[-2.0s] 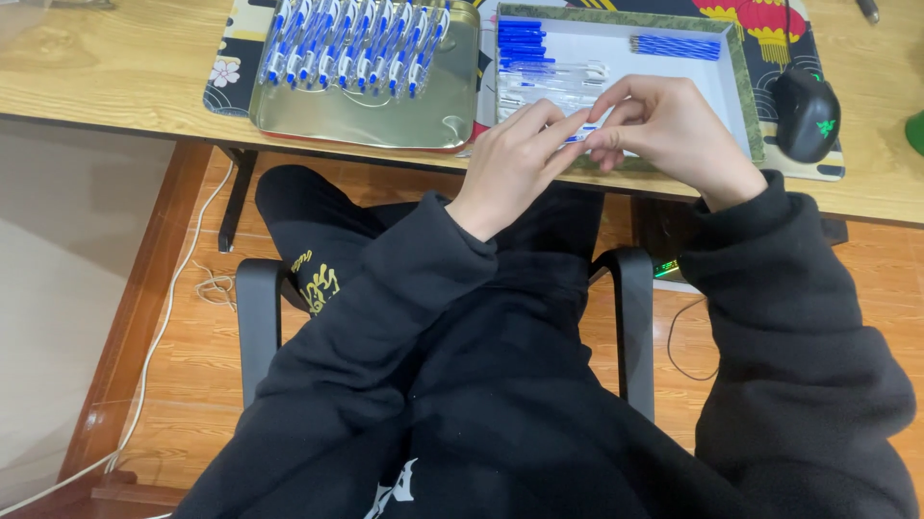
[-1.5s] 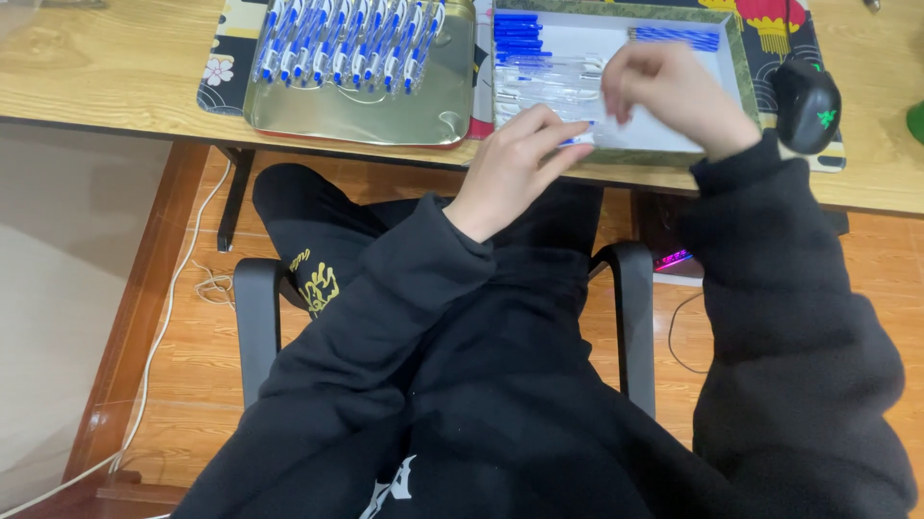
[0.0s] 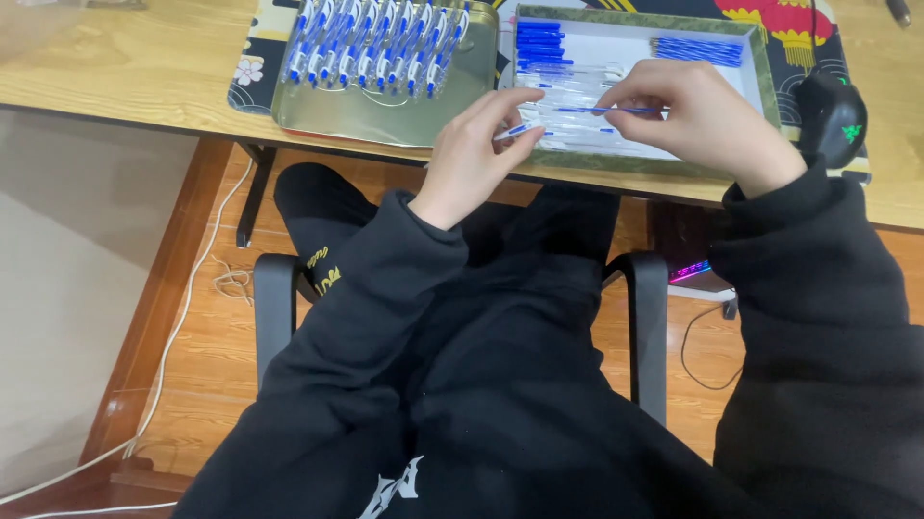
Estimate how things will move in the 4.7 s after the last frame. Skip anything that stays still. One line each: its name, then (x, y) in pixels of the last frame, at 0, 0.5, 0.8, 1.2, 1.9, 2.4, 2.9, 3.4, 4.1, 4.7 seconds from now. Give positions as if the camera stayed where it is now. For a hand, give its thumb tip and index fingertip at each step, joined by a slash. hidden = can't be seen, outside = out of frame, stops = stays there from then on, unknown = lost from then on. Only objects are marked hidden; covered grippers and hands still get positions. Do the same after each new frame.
clear pen barrel with white and blue clip: (505, 136) (495, 138) (491, 145) (458, 144) (453, 142) (491, 140) (510, 161) (504, 160) (510, 160) (510, 154)
thin blue ink refill: (614, 110) (585, 119) (536, 136) hidden hidden hidden hidden hidden hidden hidden
blue pen grip tip: hidden hidden hidden hidden (545, 21) (563, 73) (588, 141) (558, 146) (560, 140) (555, 131)
left hand: (537, 133)/(541, 96) (525, 136)/(532, 119) (520, 144)/(524, 128) (485, 136)/(486, 131) (482, 132)/(485, 127) (521, 135)/(527, 125) (542, 159)/(550, 139) (536, 158)/(544, 141) (542, 153)/(545, 144) (532, 148)/(538, 141)
right hand: (609, 118)/(597, 114) (590, 126)/(577, 120) (554, 132)/(535, 119) (571, 37)/(570, 41) (546, 20)/(546, 15) (575, 95)/(554, 98) (547, 152)/(552, 137) (543, 140)/(533, 140) (561, 127)/(534, 114) (561, 132)/(569, 121)

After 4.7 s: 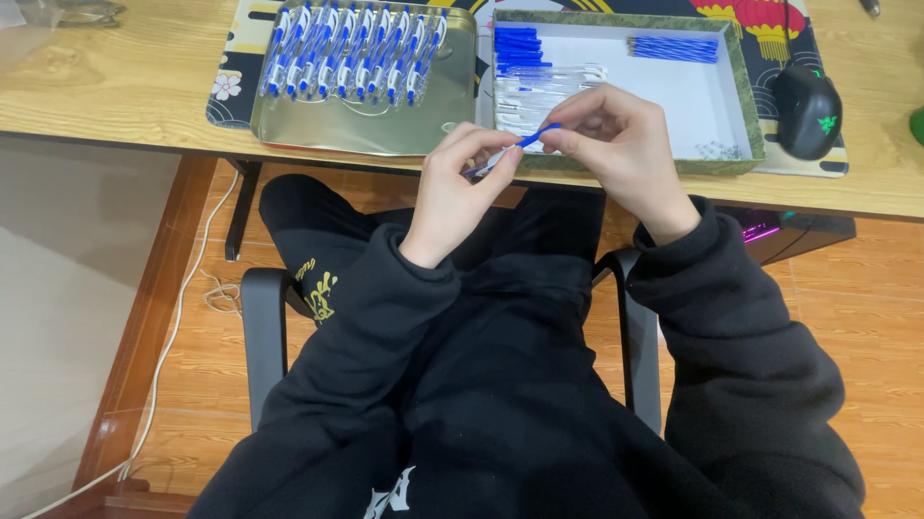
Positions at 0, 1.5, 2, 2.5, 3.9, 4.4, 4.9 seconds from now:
clear pen barrel with white and blue clip: (494, 160) (442, 243) (462, 250) stops
blue pen grip tip: (537, 136) (474, 269) (491, 276) stops
black computer mouse: (807, 111) (802, 96) stops
left hand: (516, 153)/(521, 145) (408, 202)/(419, 228) (429, 208)/(439, 214) (438, 214)/(425, 228) (424, 211)/(440, 214) (400, 201)/(425, 225) (416, 204)/(436, 210)
right hand: (543, 136)/(550, 124) (792, 100)/(811, 73) stops

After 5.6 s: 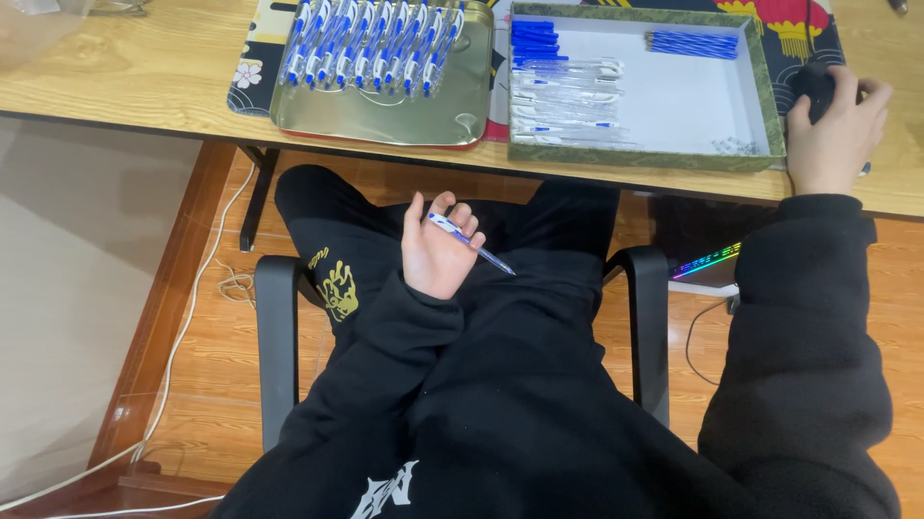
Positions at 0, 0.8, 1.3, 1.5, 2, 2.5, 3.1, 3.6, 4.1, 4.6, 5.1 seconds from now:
clear pen barrel with white and blue clip: (469, 244) (470, 244) (466, 244) (438, 218) (437, 106) (454, 80) (454, 66) (470, 61) (454, 50) (451, 67) (451, 67)
blue pen grip tip: (500, 264) (495, 270) (490, 270) (473, 240) (461, 90) (463, 57) hidden hidden hidden hidden hidden
left hand: (423, 193)/(447, 205) (430, 192)/(449, 212) (432, 193)/(446, 204) (381, 175)/(424, 181) (425, 118)/(427, 103) (437, 107)/(440, 97) (431, 103)/(446, 90) (441, 95)/(451, 95) (449, 76)/(450, 85) (548, 117)/(533, 137) (538, 123)/(534, 132)

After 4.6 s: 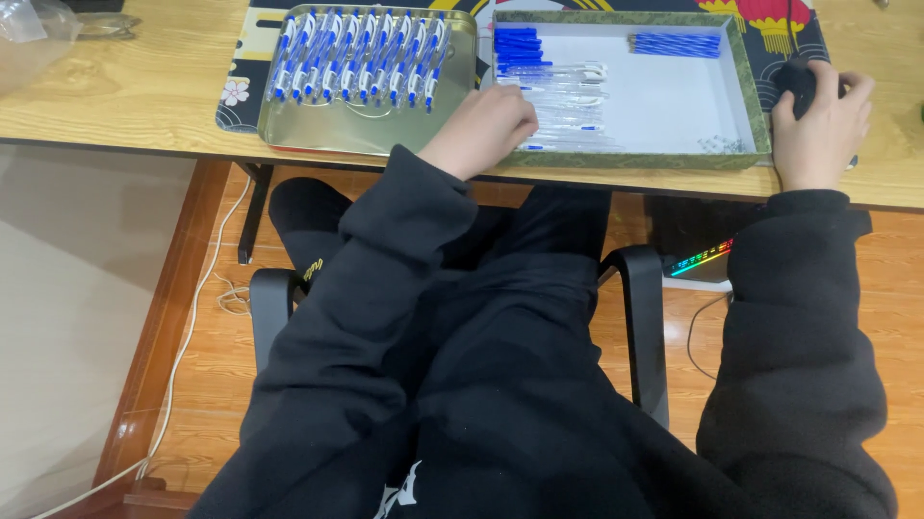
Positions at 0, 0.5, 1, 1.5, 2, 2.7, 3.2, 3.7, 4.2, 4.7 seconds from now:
clear pen barrel with white and blue clip: (563, 148) (563, 148) (555, 147) (479, 172) (437, 230) (441, 241) (445, 238) (444, 236) (442, 235) (456, 235)
left hand: (534, 120)/(520, 140) (524, 126)/(521, 135) (530, 116)/(528, 127) (455, 133)/(469, 129) (450, 226)/(462, 217) (467, 237)/(477, 223) (462, 235)/(476, 223) (458, 231)/(474, 223) (455, 225)/(473, 223) (471, 236)/(480, 220)
right hand: (793, 97)/(810, 71) (794, 96)/(809, 70) (794, 97)/(811, 71) (797, 89)/(819, 66) (703, 134)/(716, 140) (705, 142)/(712, 147) (703, 144)/(717, 142) (721, 128)/(709, 135) (706, 123)/(723, 136) (676, 111)/(672, 108)

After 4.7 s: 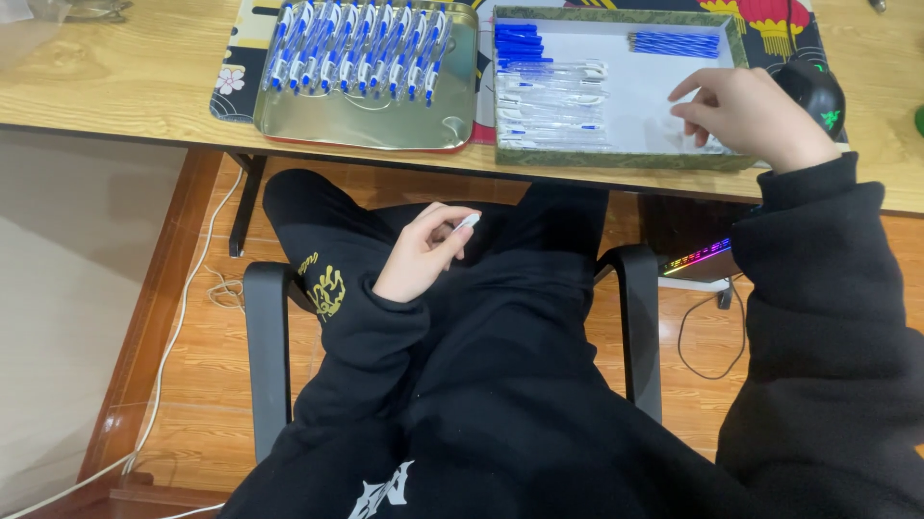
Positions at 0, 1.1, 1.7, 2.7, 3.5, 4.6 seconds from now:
clear pen barrel with white and blue clip: (455, 229) (461, 236) (471, 250) (473, 242) stops
left hand: (470, 231)/(479, 214) (477, 238)/(485, 220) (493, 252)/(499, 233) (490, 244)/(488, 226) (489, 240)/(495, 228) (491, 242)/(496, 229)
right hand: (678, 109)/(674, 105) (576, 137)/(567, 144) (494, 241)/(476, 211) (455, 254)/(460, 201) (655, 76)/(664, 80) (669, 66)/(680, 74)

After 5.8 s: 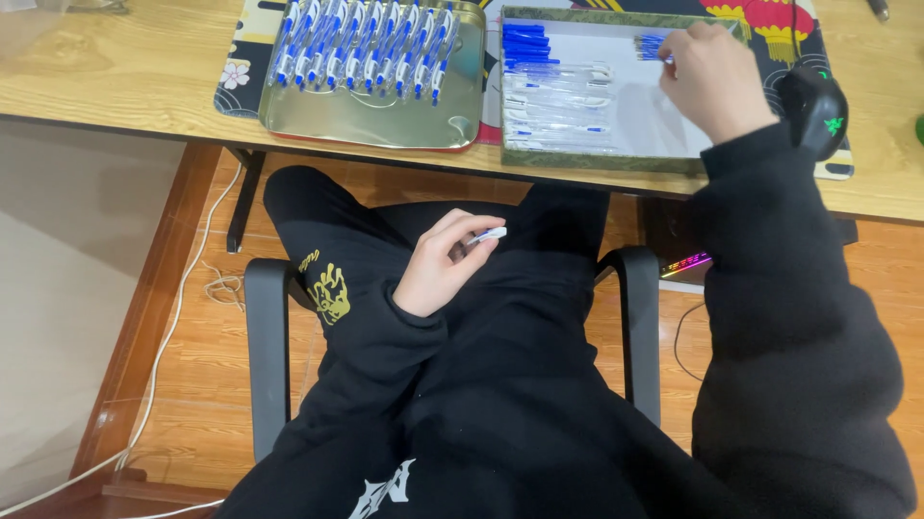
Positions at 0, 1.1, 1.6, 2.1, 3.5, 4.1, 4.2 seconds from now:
clear pen barrel with white and blue clip: (476, 239) (463, 234) (468, 237) (467, 238) (470, 235) (454, 229) (452, 228)
thin blue ink refill: (670, 59) (529, 209) (529, 212) (524, 219) hidden hidden hidden
left hand: (494, 242)/(503, 223) (484, 231)/(491, 211) (489, 237)/(497, 220) (490, 234)/(497, 218) (490, 237)/(497, 220) (475, 224)/(482, 206) (473, 221)/(480, 205)
right hand: (674, 62)/(669, 57) (535, 208)/(521, 208) (534, 211)/(520, 213) (530, 215)/(521, 219) (530, 53)/(535, 31) (517, 55)/(496, 22) (510, 71)/(490, 36)

